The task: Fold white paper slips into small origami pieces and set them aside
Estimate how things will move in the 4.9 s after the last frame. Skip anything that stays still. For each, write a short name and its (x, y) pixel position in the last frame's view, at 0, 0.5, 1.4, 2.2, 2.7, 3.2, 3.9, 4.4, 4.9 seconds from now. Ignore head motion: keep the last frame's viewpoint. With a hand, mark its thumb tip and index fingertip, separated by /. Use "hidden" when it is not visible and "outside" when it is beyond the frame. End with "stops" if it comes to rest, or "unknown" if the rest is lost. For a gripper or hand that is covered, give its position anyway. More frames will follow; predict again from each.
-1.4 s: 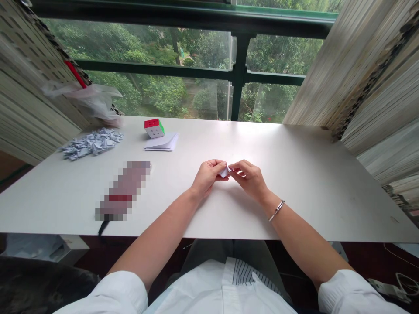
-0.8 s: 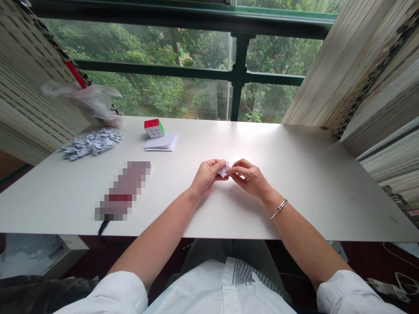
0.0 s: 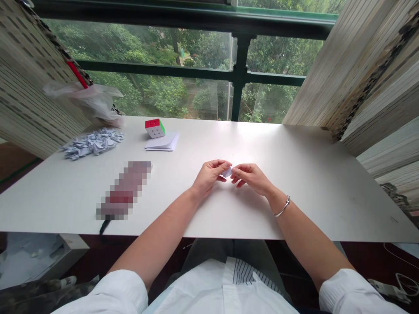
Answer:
small folded white paper: (227, 173) (227, 173) (231, 164) (230, 170) (231, 172) stops
left hand: (231, 164)/(231, 167) (231, 164)/(232, 167) (233, 170)/(233, 158) (233, 168)/(230, 169) (233, 170)/(230, 172) (233, 171)/(231, 172) (230, 167)/(226, 167) (230, 169)/(230, 167) (233, 167)/(230, 167)
right hand: (231, 169)/(230, 176) (229, 170)/(232, 177) (237, 166)/(237, 170) (235, 167)/(236, 173) (235, 169)/(234, 173) (234, 169)/(235, 174) (234, 170)/(233, 168) (237, 174)/(231, 172) (236, 173)/(232, 171)

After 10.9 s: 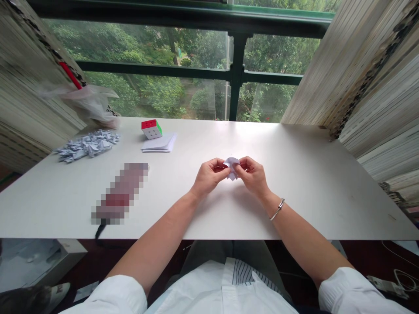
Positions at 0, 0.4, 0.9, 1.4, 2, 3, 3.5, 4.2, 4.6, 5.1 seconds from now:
left hand: (233, 170)/(229, 168) (232, 173)/(228, 169) (226, 160)/(229, 171) (228, 165)/(225, 167) (227, 163)/(224, 167) (234, 172)/(232, 170) (232, 171)/(230, 167) (231, 168)/(229, 166) (230, 168)/(228, 164) (228, 164)/(225, 163)
right hand: (234, 165)/(236, 168) (232, 168)/(233, 169) (231, 169)/(233, 171) (231, 169)/(232, 166) (229, 174)/(231, 167) (234, 171)/(233, 168) (231, 171)/(233, 166) (232, 168)/(234, 168) stops

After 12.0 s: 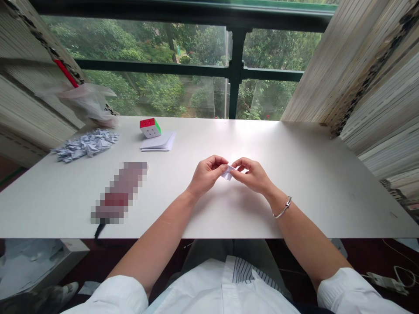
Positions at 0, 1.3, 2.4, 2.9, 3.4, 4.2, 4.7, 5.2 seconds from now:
right hand: (231, 172)/(232, 171) (234, 164)/(237, 167) stops

